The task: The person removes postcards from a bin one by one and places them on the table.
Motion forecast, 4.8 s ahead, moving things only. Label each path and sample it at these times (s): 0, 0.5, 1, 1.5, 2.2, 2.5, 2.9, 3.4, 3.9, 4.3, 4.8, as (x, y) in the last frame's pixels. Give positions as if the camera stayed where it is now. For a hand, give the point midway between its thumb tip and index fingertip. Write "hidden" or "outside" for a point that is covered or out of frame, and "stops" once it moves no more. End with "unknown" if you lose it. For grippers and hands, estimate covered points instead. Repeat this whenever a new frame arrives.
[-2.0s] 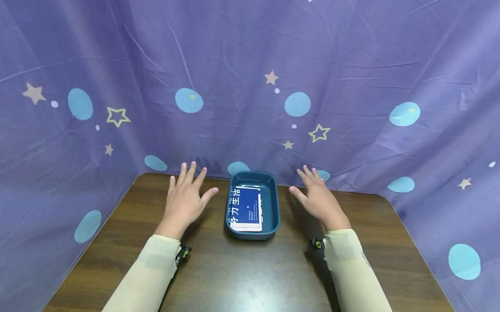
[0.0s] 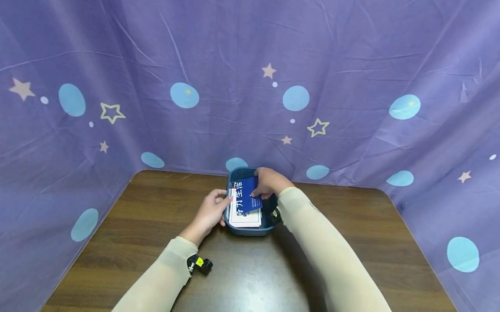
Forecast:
blue postcard with large white characters: (248, 196) (266, 188) (297, 188) (297, 201) (295, 203) stops
white postcard with blue emblem and border: (245, 219) (245, 219) (245, 219) (245, 219) (245, 219) (245, 219) (245, 219) (245, 219) (245, 208) (246, 207) (253, 198)
right hand: (248, 185) (264, 175) (298, 178) (298, 191) (295, 197) (295, 191) (275, 180) (246, 182) (244, 193) (247, 190) (255, 177)

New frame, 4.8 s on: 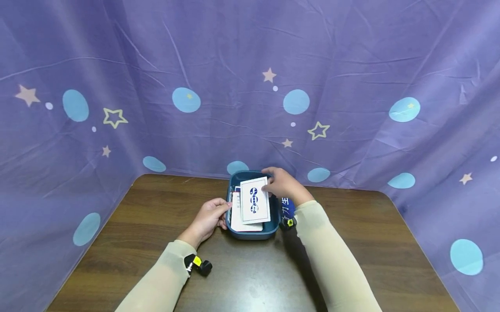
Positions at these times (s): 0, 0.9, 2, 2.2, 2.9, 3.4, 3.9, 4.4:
white postcard with blue emblem and border: (255, 200) (296, 192) (302, 207) stops
right hand: (256, 180) (301, 185) (306, 199) (306, 199) (302, 192) (277, 186) (243, 186) (242, 198)

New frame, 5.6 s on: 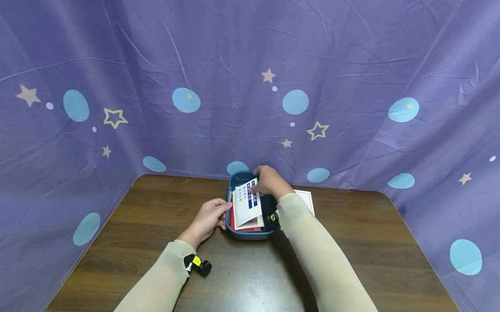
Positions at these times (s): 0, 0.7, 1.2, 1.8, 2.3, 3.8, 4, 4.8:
white postcard with blue text bars: (248, 204) (261, 190) (299, 190) (312, 202) (308, 205) (304, 202) stops
cream postcard with red calligraphy: (255, 223) (255, 223) (255, 223) (255, 223) (255, 223) (255, 223) (255, 223) (251, 209)
right hand: (246, 183) (261, 172) (302, 179) (313, 194) (308, 197) (293, 184) (279, 183) (246, 192)

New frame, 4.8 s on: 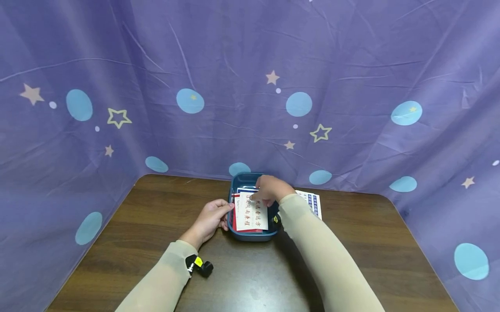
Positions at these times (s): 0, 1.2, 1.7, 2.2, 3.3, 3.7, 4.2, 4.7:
cream postcard with red calligraphy: (253, 211) (252, 211) (252, 212) (258, 199) (313, 196) (315, 206) (309, 210) (308, 210)
right hand: (248, 194) (249, 196) (248, 197) (258, 186) (314, 189) (317, 199) (315, 203) (312, 203)

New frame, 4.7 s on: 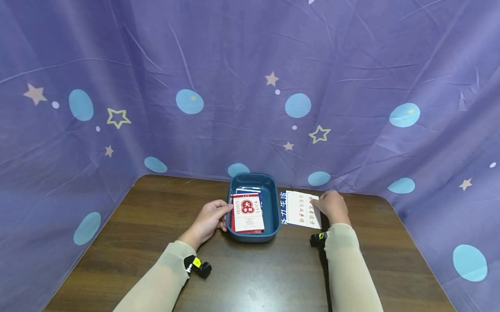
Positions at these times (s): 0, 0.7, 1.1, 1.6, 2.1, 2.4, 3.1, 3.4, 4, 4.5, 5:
white and red good luck postcard: (248, 211) (248, 211) (248, 211) (247, 212) (247, 213) (248, 213) (254, 198) (271, 189) (305, 192) (314, 205) (311, 208)
right hand: (310, 204) (282, 186) (254, 185) (245, 198) (244, 201) (244, 201) (253, 188) (270, 180) (304, 185) (315, 200) (312, 205)

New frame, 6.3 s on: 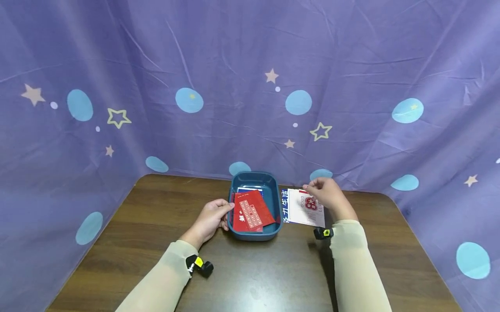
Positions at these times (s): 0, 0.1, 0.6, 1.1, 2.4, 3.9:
red postcard with small white text: (254, 210) (254, 210) (254, 210) (251, 211) (306, 189) (314, 209)
right hand: (300, 189) (295, 187) (255, 186) (247, 199) (308, 182) (319, 206)

